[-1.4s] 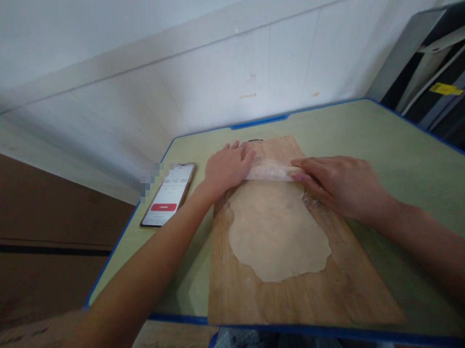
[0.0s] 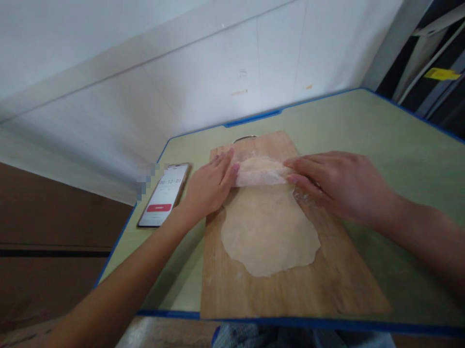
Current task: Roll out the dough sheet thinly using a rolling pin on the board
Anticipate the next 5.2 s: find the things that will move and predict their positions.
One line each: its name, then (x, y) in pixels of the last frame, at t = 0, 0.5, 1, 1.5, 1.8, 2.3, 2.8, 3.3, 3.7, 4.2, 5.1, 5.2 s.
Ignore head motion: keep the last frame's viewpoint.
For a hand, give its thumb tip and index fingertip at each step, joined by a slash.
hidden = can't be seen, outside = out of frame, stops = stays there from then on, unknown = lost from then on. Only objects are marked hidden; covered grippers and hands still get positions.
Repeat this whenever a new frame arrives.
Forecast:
floured wooden rolling pin: (262, 178) (266, 168) (263, 167) (254, 190) (240, 193) (238, 194) (224, 195) (236, 198) (256, 190) (248, 201) (251, 183) (252, 185)
left hand: (235, 162)/(233, 150) (242, 137)/(241, 142) (243, 132)/(238, 145) (250, 227)/(240, 188) (244, 230)/(257, 194) (244, 249)/(255, 209) (230, 248)/(250, 241) (245, 279)/(265, 235) (250, 284)/(275, 239) (249, 277)/(272, 235) (224, 140)/(232, 138) (241, 135)/(243, 139)
right hand: (292, 175)/(291, 176) (293, 171)/(291, 172) (291, 173)/(295, 177) (266, 179)/(260, 163) (220, 170)/(211, 162) (223, 165)/(209, 160) (201, 171)/(188, 162) (194, 180)/(181, 169) (237, 165)/(219, 152) (204, 180)/(184, 168) (252, 193)/(246, 163) (261, 203)/(247, 175)

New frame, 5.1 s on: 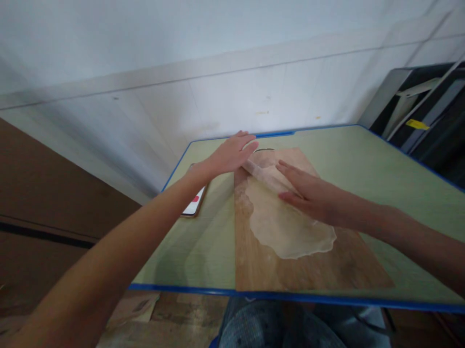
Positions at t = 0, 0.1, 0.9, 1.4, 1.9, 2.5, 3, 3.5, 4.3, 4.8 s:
floured wooden rolling pin: (273, 185) (272, 188) (265, 185) (268, 186) (273, 180) (270, 183) (274, 181) (282, 184) (281, 182) (294, 186)
left hand: (255, 147)/(258, 147) (266, 146)/(264, 149) (256, 148)/(261, 151) (260, 153)/(265, 157) (275, 142)/(274, 141) (264, 145)/(271, 140) (276, 144)/(271, 138) (288, 144)/(282, 138) (290, 144)/(283, 139) (293, 147)/(293, 148)
right hand: (278, 191)/(270, 168) (284, 200)/(270, 178) (261, 225)/(236, 217) (274, 221)/(247, 214) (281, 213)/(256, 200) (269, 215)/(246, 195) (278, 211)/(262, 204) (288, 211)/(272, 202) (285, 216)/(266, 199) (313, 218)/(290, 199)

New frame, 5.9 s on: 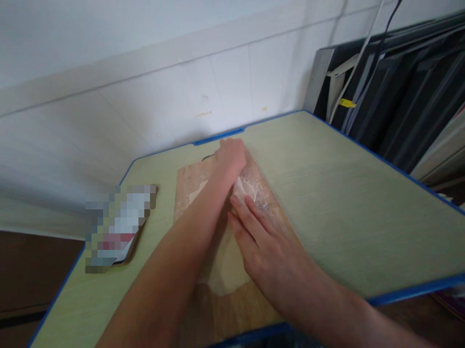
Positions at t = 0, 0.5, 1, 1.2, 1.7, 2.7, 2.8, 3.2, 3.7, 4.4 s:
floured wooden rolling pin: (240, 194) (234, 200) (242, 198) (254, 200) (245, 196) (231, 198) (232, 200) (232, 196) (228, 200) (227, 188)
left hand: (235, 150)/(239, 149) (239, 153)/(233, 147) (235, 150)/(241, 150) (254, 150)/(259, 149) (237, 155)/(239, 160) (214, 202)/(202, 205) (213, 204)/(202, 207) (210, 192)/(199, 207) (205, 190)/(203, 196) (205, 169)/(209, 175)
right hand: (246, 246)/(228, 216) (243, 255)/(227, 235) (254, 256)/(231, 225) (259, 251)/(241, 217) (274, 244)/(245, 225) (246, 176)/(254, 184) (246, 176)/(254, 184) (245, 171)/(256, 180) (246, 177)/(250, 177) (235, 163)/(235, 144)

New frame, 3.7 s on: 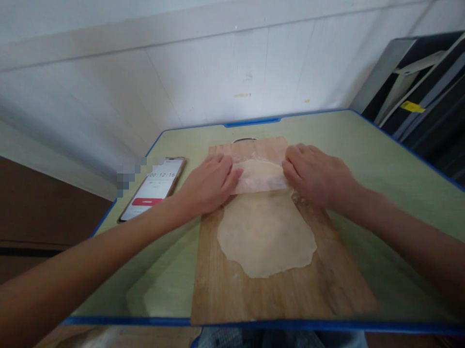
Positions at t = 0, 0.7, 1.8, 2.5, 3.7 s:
floured wooden rolling pin: (259, 185) (257, 174) (265, 183) (261, 174) (265, 190)
left hand: (240, 169)/(233, 176) (242, 148)/(240, 157) (248, 177)/(245, 164) (246, 149)/(246, 155) (247, 187)/(242, 174)
right hand: (285, 164)/(284, 167) (272, 149)/(273, 130) (280, 165)/(270, 150) (276, 155)/(272, 146) (287, 174)/(279, 164)

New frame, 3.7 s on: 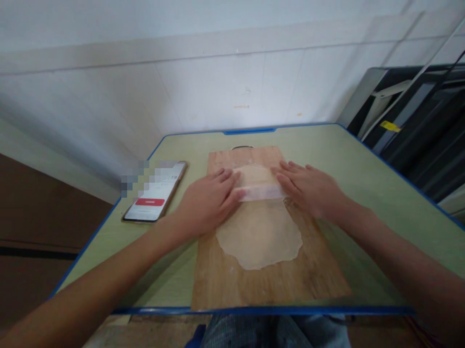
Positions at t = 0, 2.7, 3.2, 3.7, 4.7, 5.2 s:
floured wooden rolling pin: (260, 193) (256, 201) (256, 175) (255, 178) (257, 194) (258, 187)
left hand: (243, 190)/(239, 179) (236, 196)/(236, 177) (234, 151)/(235, 154) unknown
right hand: (279, 180)/(273, 171) (279, 196)/(270, 176) (264, 151)/(265, 145) (262, 159)/(264, 151) (275, 184)/(269, 176) (261, 151)/(258, 154)

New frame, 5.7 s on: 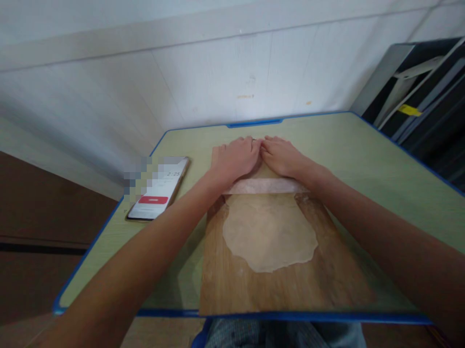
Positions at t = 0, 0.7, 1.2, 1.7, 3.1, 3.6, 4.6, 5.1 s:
floured wooden rolling pin: (263, 186) (266, 193) (266, 198) (267, 203) (268, 204) (264, 192) (269, 210) (270, 212)
right hand: (261, 149)/(258, 152) (264, 159)/(258, 149) (264, 166)/(257, 157) unknown

